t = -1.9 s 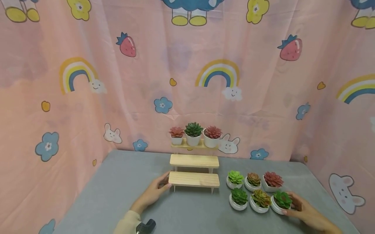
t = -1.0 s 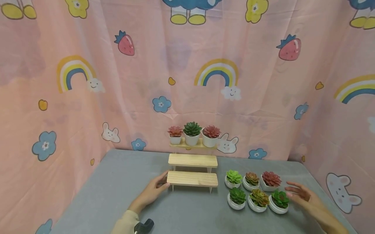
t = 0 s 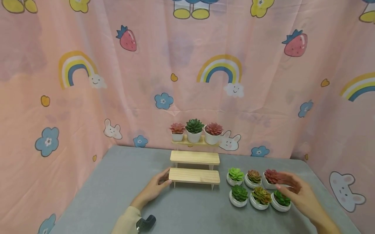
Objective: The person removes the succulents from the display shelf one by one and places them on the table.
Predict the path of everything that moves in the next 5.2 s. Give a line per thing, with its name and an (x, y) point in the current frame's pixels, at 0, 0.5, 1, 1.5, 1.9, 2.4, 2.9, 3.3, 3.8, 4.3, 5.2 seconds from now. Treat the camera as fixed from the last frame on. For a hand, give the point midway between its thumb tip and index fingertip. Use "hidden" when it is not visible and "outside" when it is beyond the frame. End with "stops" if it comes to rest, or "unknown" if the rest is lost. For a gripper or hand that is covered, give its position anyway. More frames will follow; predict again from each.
red succulent in round white pot: (213, 133) (213, 133) (213, 133) (213, 133) (213, 133) (213, 133) (214, 133) (214, 135) (217, 136) (219, 141) (227, 163)
right hand: (279, 176) (268, 178) (256, 173) (239, 157) (230, 142) (223, 131) (219, 130) (219, 131) (222, 132) (224, 139) (231, 159)

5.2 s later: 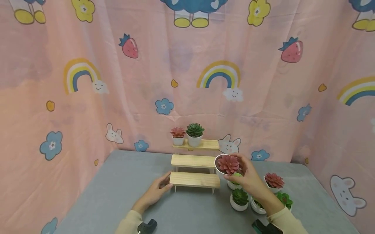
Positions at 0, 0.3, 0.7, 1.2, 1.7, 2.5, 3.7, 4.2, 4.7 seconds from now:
red succulent in round white pot: (227, 166) (232, 173) (238, 183) (243, 196) (247, 205) (250, 218) (246, 222) stops
right hand: (231, 163) (236, 169) (242, 179) (247, 189) (250, 200) (254, 210) (251, 214) (258, 203) (253, 187)

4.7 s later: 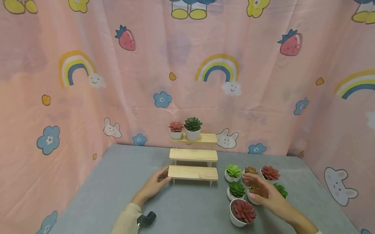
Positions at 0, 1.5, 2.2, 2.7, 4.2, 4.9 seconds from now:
dark green succulent in tall white pot: (193, 128) (193, 128) (193, 128) (193, 128) (203, 130) (213, 135)
right hand: (250, 180) (217, 142) (204, 129) (200, 126) (207, 129) (217, 136)

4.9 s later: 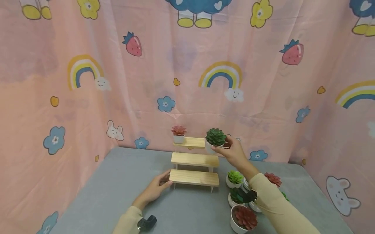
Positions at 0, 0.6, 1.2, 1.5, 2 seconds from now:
dark green succulent in tall white pot: (215, 140) (226, 150) (237, 162) (242, 169) (255, 183)
right hand: (219, 141) (230, 151) (240, 161) (245, 168) (259, 179)

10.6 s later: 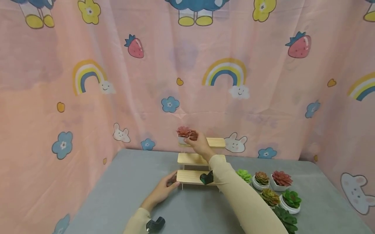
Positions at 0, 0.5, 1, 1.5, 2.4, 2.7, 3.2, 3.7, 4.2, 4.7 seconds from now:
pink succulent in small square white pot: (184, 135) (187, 137) (198, 140) (204, 145) (221, 154) (225, 160) (236, 168) (248, 175) (259, 184) (272, 190)
right hand: (192, 134) (195, 138) (206, 140) (211, 144) (228, 153) (231, 158) (242, 166) (255, 172) (265, 180) (278, 187)

